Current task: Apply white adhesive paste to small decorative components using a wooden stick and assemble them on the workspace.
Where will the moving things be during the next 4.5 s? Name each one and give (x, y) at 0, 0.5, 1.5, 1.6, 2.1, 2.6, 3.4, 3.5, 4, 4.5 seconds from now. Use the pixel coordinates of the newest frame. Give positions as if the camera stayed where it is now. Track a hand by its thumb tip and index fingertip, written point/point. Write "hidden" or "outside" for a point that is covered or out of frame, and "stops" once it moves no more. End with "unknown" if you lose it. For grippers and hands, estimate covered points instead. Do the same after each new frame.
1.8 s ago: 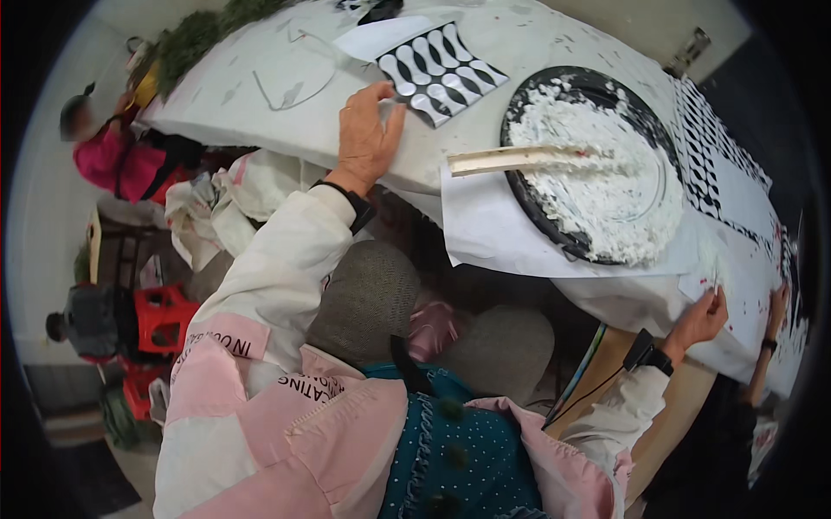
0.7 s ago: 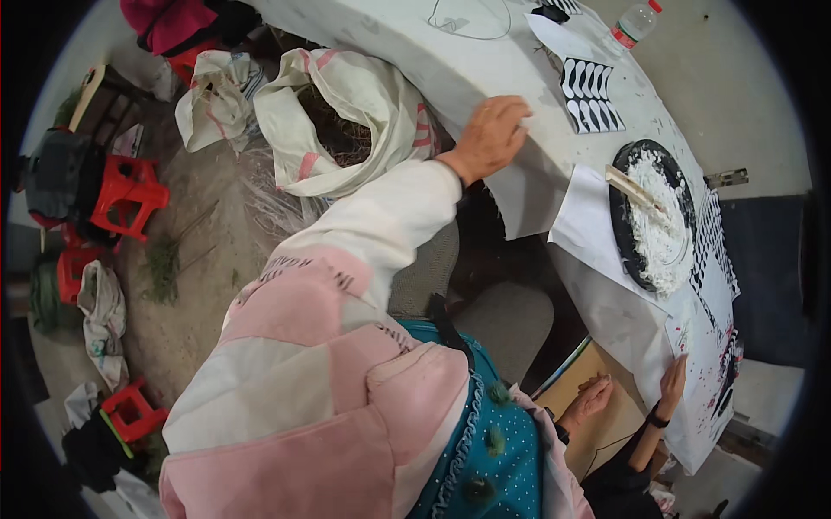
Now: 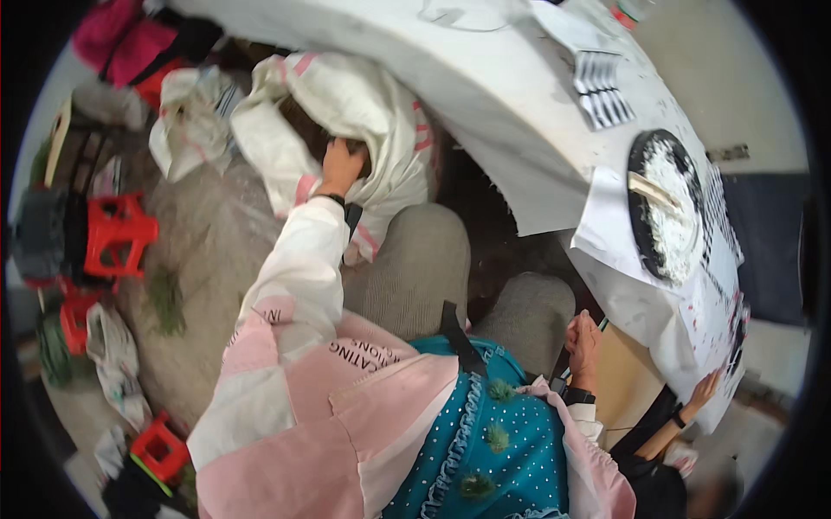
small forked twig: hidden hidden hidden hidden hidden hidden (517, 285) (507, 274) (570, 295) (662, 423)
bunch of small brown twigs: hidden hidden (313, 155) (306, 158) (326, 173) (345, 160) hidden hidden hidden hidden
left hand: (354, 150)/(347, 139) (350, 165)/(350, 155) (301, 134)/(311, 131) (291, 139)/(298, 136) (317, 149)/(319, 150) (337, 122)/(345, 112) (537, 255)/(544, 248) (557, 232)/(565, 221) (616, 181)/(628, 155) (628, 144)/(629, 127)
right hand: (587, 310)/(574, 326) (557, 331)/(546, 345) (547, 321)/(542, 326) (546, 319)/(542, 323) (543, 320)/(540, 326) (562, 309)/(560, 308) (513, 300)/(510, 292) (518, 299)/(514, 292) (577, 318)/(574, 311) (662, 431)/(662, 429)

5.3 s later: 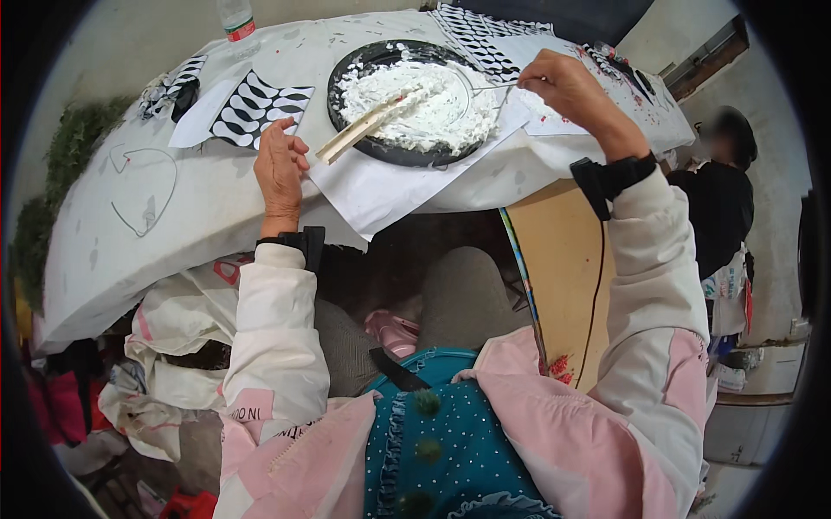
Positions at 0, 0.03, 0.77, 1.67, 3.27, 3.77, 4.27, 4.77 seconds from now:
small forked twig: (491, 88) (486, 88) (443, 85) (448, 87) (452, 84) (454, 88) (450, 83) (454, 81)
left hand: (274, 128)/(292, 123) (274, 128)/(292, 123) (283, 139)/(292, 130) (289, 137)/(300, 129) (291, 136)/(302, 129) stops
right hand: (530, 78)/(526, 75) (526, 77)/(522, 74) (467, 74)/(462, 74) (469, 75)/(465, 76) (470, 72)/(471, 72) (469, 77)/(474, 77) (466, 69)/(469, 71) (473, 72)/(473, 73)

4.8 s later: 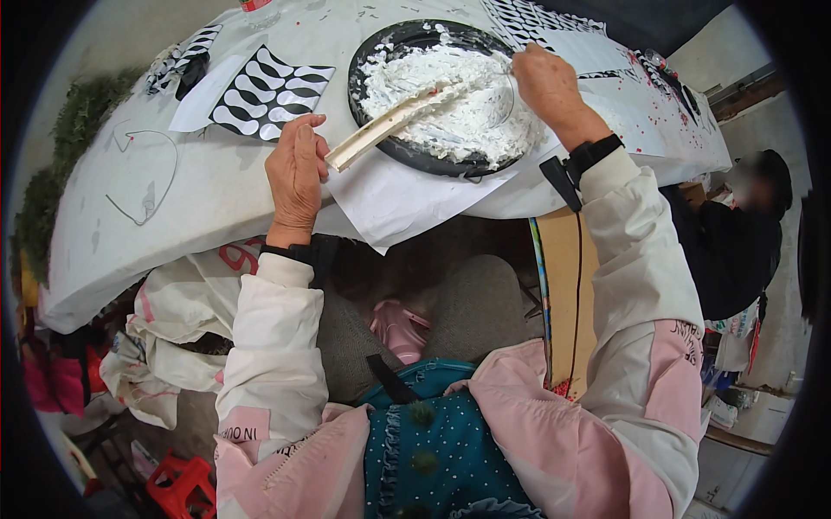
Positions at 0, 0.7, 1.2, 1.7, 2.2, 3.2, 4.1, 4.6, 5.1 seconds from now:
small forked twig: (500, 75) (497, 81) (500, 82) (500, 83) (509, 78) (514, 61) (520, 83) (526, 101) (531, 102)
right hand: (524, 68)/(523, 69) (525, 72)/(522, 75) (525, 76)/(522, 80) (525, 78)/(523, 78) (533, 66)/(536, 67) (533, 58)/(532, 59) (556, 92)/(550, 88) (554, 99)/(551, 94) (550, 100)/(553, 98)

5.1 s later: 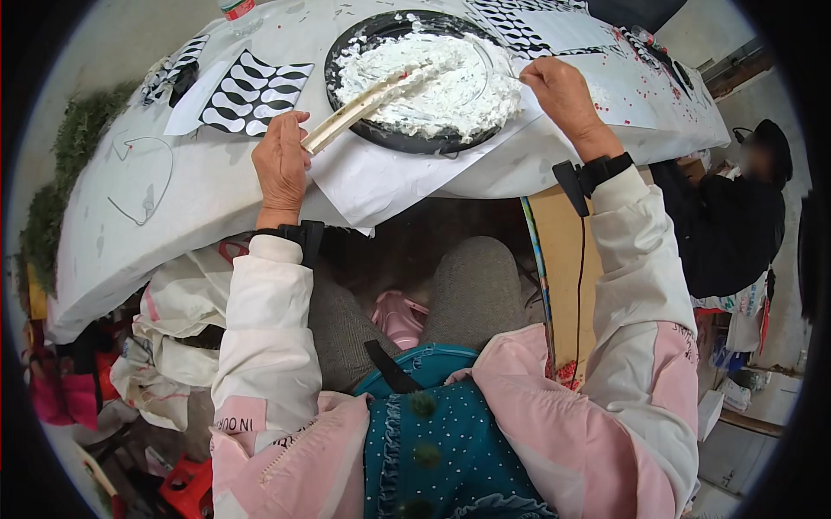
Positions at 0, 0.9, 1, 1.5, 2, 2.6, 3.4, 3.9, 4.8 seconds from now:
small forked twig: (508, 78) (509, 51) (500, 60) (503, 83) (500, 59) (509, 77) (509, 70) (507, 57) (512, 60)
left hand: (292, 115)/(307, 117) (290, 115)/(307, 119) (291, 115)/(307, 119) (289, 117)/(307, 121) (287, 120)/(306, 123) (282, 118)/(302, 120) (286, 116)/(303, 123) (287, 115)/(305, 122) (292, 117)/(299, 144)
right hand: (526, 74)/(529, 72) (535, 54)/(533, 49) (530, 59)/(529, 54) (527, 81)/(525, 80) (523, 60)/(518, 58) (539, 75)/(533, 71) (536, 69)/(532, 66) (534, 63)/(531, 60) (537, 62)/(535, 60)

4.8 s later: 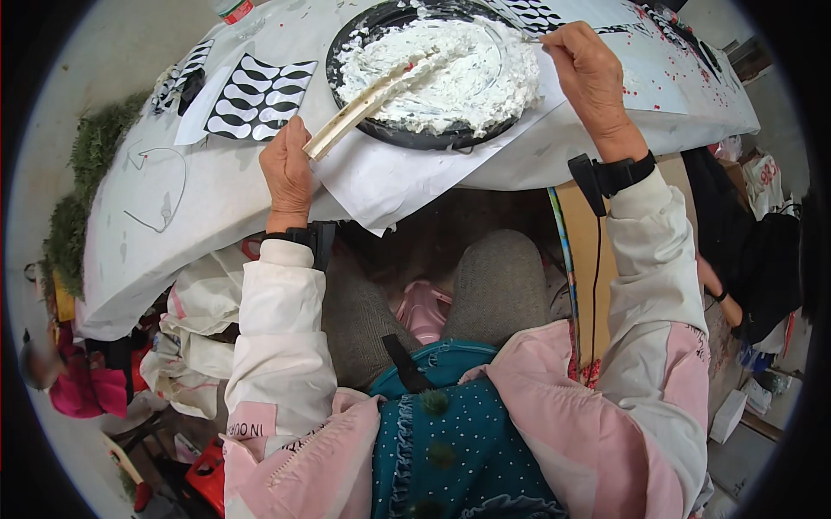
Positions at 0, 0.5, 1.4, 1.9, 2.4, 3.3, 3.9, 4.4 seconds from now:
small forked twig: (527, 43) (527, 44) (522, 62) (529, 43) (522, 61) (519, 54) (532, 51) (524, 51)
right hand: (554, 44)/(552, 42) (552, 50)/(549, 45) (545, 56)/(552, 55) (547, 51)/(552, 48) (544, 56)/(547, 55) (541, 53)/(543, 49) (547, 51)/(549, 48) (539, 53)/(548, 55)

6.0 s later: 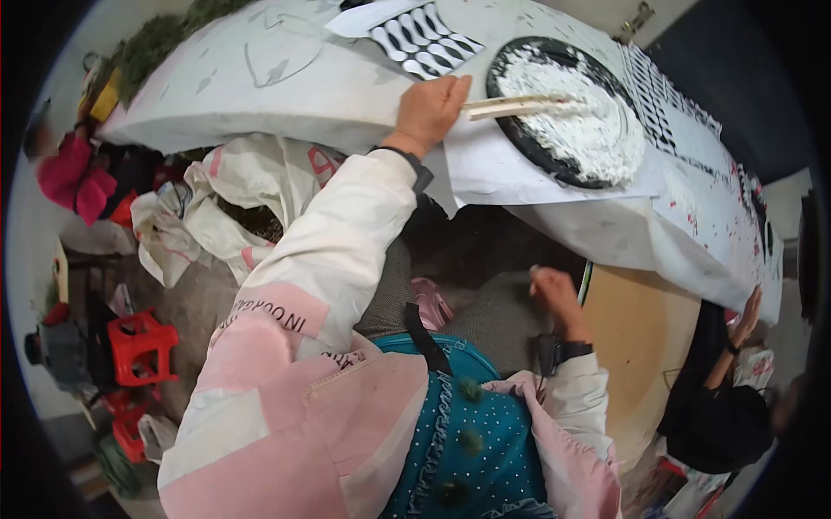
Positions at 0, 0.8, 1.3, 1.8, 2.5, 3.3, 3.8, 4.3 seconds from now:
bunch of small brown twigs: hidden hidden hidden (377, 45) (380, 62) stops
small forked twig: hidden hidden hidden hidden hidden (460, 307) (467, 275) (455, 268)
left hand: (465, 82)/(456, 97) (285, 181)/(288, 179) (389, 70)/(384, 44) (386, 61)/(379, 34) (379, 81)/(362, 85) (458, 287)/(460, 278) (447, 258)/(460, 253) (451, 271)/(452, 278)
right hand: (541, 265)/(541, 288) (535, 267)/(539, 287) (519, 270)/(519, 287) (514, 271)/(513, 284) (518, 272)/(518, 282) (466, 280)/(457, 275) (496, 256)/(496, 232) (466, 269)/(464, 262)

